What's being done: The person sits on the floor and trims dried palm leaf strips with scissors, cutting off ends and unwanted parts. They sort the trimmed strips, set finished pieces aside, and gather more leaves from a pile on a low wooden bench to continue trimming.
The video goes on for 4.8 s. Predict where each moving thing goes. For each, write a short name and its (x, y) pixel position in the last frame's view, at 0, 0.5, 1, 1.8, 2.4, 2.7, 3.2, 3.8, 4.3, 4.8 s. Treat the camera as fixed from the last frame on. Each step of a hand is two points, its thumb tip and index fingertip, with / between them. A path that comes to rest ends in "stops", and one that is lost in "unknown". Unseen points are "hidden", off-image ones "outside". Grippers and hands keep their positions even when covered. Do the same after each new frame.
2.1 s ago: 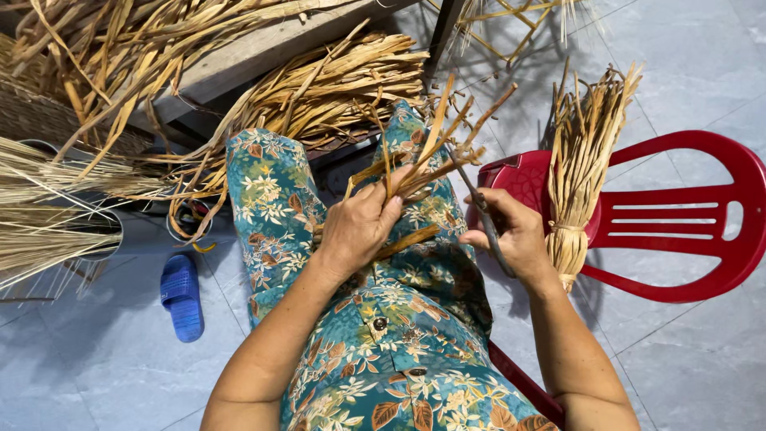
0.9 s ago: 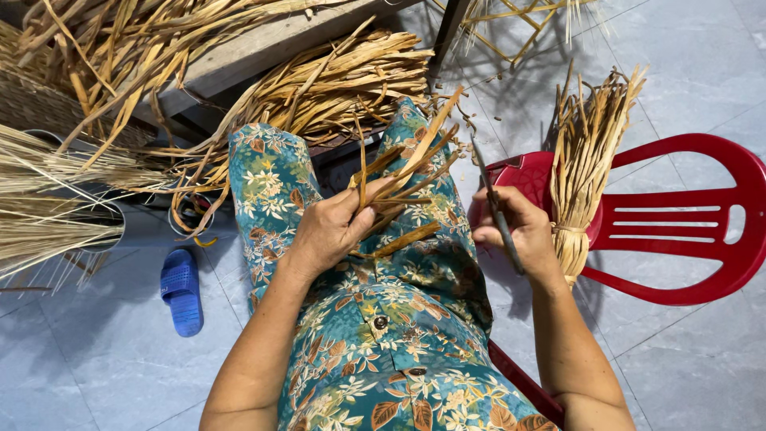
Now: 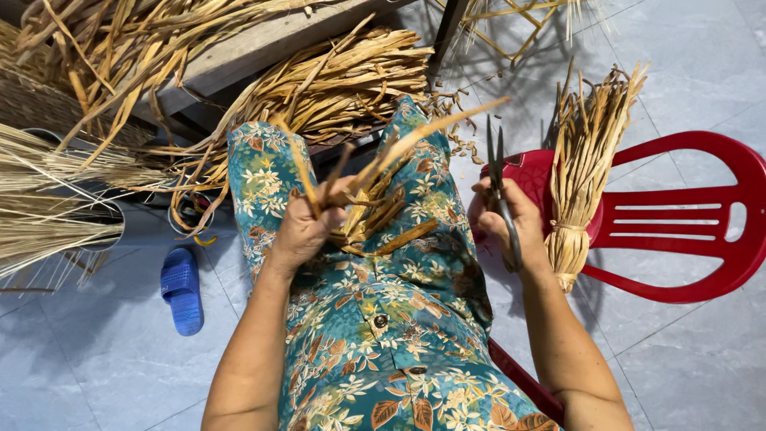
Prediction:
large metal scissors: (497, 189) (487, 181) (509, 162) (413, 219) (449, 217) (451, 216) (389, 219) (310, 248) (367, 152) outside
bunch of long dried palm strips: (343, 198) (325, 197) (329, 194) (344, 188) (414, 262) (420, 261) (309, 190) (160, 207) (199, 217) outside
left hand: (345, 214)/(351, 184) (319, 205)/(339, 192) (322, 196)/(347, 189) (338, 191)/(359, 183) (407, 277)/(427, 263) (412, 272)/(421, 272) (308, 187)/(332, 181) (108, 223)/(175, 222) (63, 216)/(111, 213) (152, 8)/(160, 17)
right hand: (480, 217)/(480, 189) (478, 201)/(466, 180) (501, 181)/(489, 171) (423, 237)/(405, 235) (451, 208)/(429, 212) (460, 242)/(438, 221) (369, 264)/(366, 197) (301, 286)/(289, 229) (391, 173)/(375, 141) outside

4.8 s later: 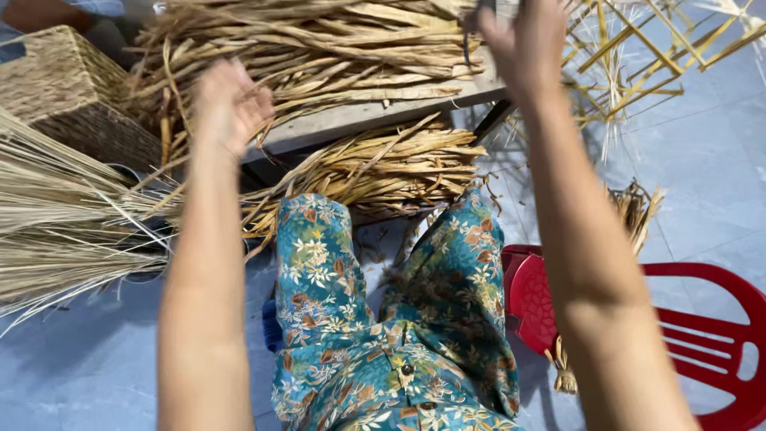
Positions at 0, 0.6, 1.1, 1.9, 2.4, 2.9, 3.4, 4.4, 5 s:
large metal scissors: (481, 18) (519, 174) (519, 170) (539, 174) (544, 173) (560, 200) (553, 192) (476, 174) (427, 190)
handful of dried palm strips: hidden hidden hidden hidden hidden hidden hidden (419, 144) (396, 151)
left hand: (238, 65)/(242, 72) (278, 159)/(280, 153) (267, 155)/(270, 152) (266, 161)/(267, 163) (265, 160)/(265, 162) (302, 167)/(297, 163) (314, 176)/(307, 170) (423, 150)/(419, 148) (393, 162)/(400, 149)
right hand: (487, 10)/outside (513, 183)/(507, 167) (511, 176)/(506, 160) (530, 181)/(523, 165) (537, 182)/(529, 167) (551, 209)/(542, 188) (543, 205)/(532, 183) (459, 192)/(466, 174) (409, 225)/(434, 181)

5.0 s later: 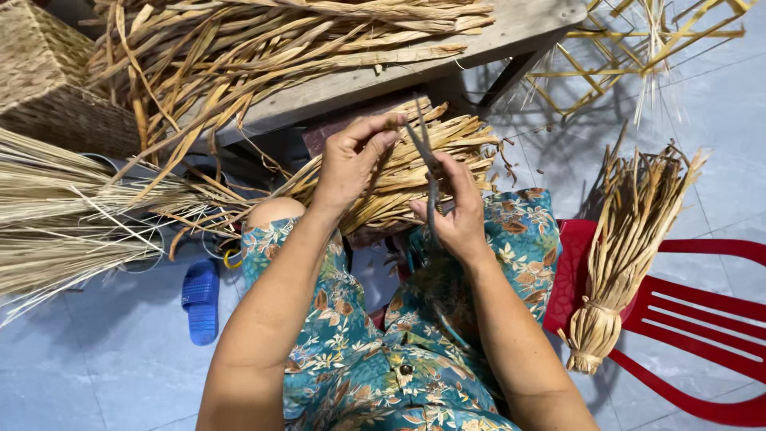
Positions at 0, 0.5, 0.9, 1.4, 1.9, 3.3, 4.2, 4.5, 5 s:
large metal scissors: (431, 164) (428, 170) (430, 173) (492, 183) (544, 164) (448, 180) (539, 160) (543, 160) (533, 154)
handful of dried palm strips: (395, 122) (407, 150) (407, 155) (398, 127) (428, 162) (382, 145) (408, 137) (410, 163) (394, 135)
left hand: (392, 135)/(399, 119) (406, 153)/(407, 149) (410, 158)/(410, 151) (399, 135)/(400, 133) (442, 182)/(434, 170) (403, 151)/(403, 144) (425, 142)/(415, 141) (425, 191)/(419, 171) (407, 149)/(403, 136)
right hand: (411, 203)/(438, 154) (404, 209)/(433, 158) (404, 210)/(435, 163) (469, 176)/(493, 156) (536, 170)/(533, 151) (428, 205)/(445, 163) (534, 171)/(523, 151) (541, 172)/(524, 153) (525, 164)/(513, 147)

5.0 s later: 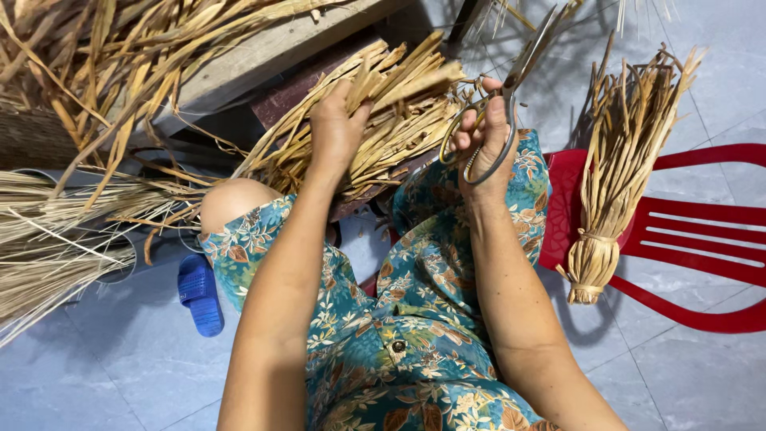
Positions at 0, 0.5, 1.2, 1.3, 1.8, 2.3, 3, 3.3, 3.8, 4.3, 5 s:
large metal scissors: (509, 86) (508, 87) (418, 114) (415, 112) (409, 116) (430, 120) (514, 101) (508, 99) (515, 89) (474, 89) (408, 112)
handful of dried palm strips: (359, 91) (372, 126) (360, 101) (360, 101) (362, 104) (376, 106) (379, 91) (370, 94) (369, 130) (394, 123) (357, 104)
left hand: (376, 105)/(369, 91) (387, 143)/(386, 125) (376, 105)/(379, 105) (376, 106)/(378, 104) (384, 106)/(382, 113) (398, 111)/(399, 111) (392, 102)/(387, 95) (383, 105)/(374, 101) (386, 144)/(382, 141) (416, 136)/(419, 135) (382, 105)/(385, 116)
right hand: (500, 100)/(487, 82) (456, 110)/(487, 74) (389, 150)/(419, 100) (389, 152)/(418, 104) (380, 152)/(412, 105) (402, 136)/(428, 111) (497, 106)/(494, 93) (489, 103)/(488, 90) (462, 104)/(501, 72) (426, 121)/(457, 79) (381, 151)/(412, 103)

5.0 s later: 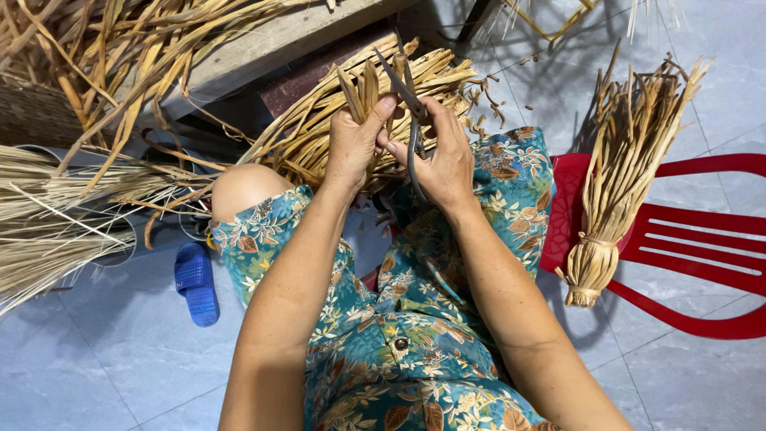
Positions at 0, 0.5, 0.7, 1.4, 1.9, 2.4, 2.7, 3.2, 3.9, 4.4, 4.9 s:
large metal scissors: (416, 108) (418, 111) (448, 111) (507, 101) (485, 87) (458, 88) (482, 93) (493, 93) (496, 85) (458, 86) (406, 110)
handful of dried palm strips: (365, 98) (369, 96) (373, 96) (371, 92) (351, 105) (379, 118) (370, 94) (366, 82) (347, 111) (384, 120) (351, 99)
left hand: (390, 100)/(393, 111) (397, 103)/(399, 105) (392, 99)/(401, 100) (377, 109)/(368, 98) (377, 125)/(375, 124) (405, 132)/(406, 118) (392, 102)/(386, 112) (369, 96)/(362, 87) (369, 129)/(371, 119) (405, 133)/(410, 128) (374, 105)/(374, 106)
right hand: (387, 146)/(421, 99) (395, 142)/(423, 110) (419, 122)/(441, 102) (487, 104)/(484, 96) (446, 103)/(462, 86) (412, 122)/(436, 89) (446, 111)/(460, 94) (462, 106)/(469, 93) (446, 108)/(472, 76) (416, 125)/(440, 84) (382, 149)/(412, 101)

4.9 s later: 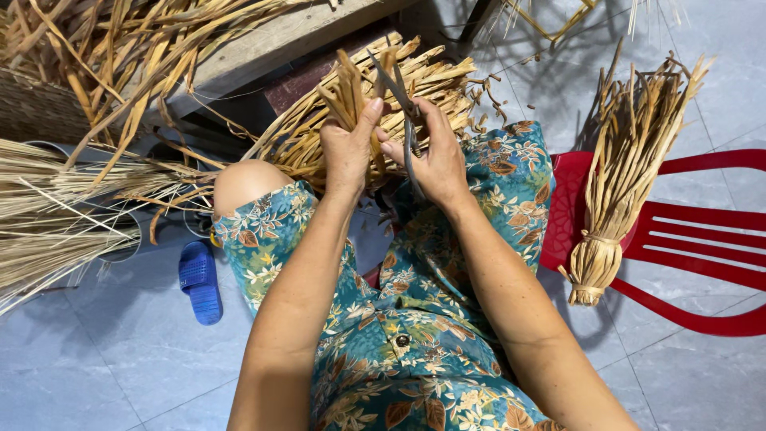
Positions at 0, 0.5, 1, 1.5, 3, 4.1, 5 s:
large metal scissors: (408, 108) (411, 110) (449, 109) (509, 101) (456, 91) (479, 92) (479, 88)
handful of dried palm strips: (353, 98) (371, 103) (367, 100) (372, 75) (366, 110) (332, 62) (347, 98)
left hand: (377, 103)/(377, 105) (395, 112)/(390, 111) (390, 107)/(388, 109) (387, 88)/(378, 85) (388, 125)/(390, 114) (324, 86)/(322, 79) (356, 126)/(351, 111)
right hand: (384, 147)/(414, 99) (387, 143)/(417, 102) (422, 115)/(437, 102) (493, 103)/(487, 93) (410, 124)/(430, 96) (446, 111)/(455, 94) (437, 105)/(460, 86)

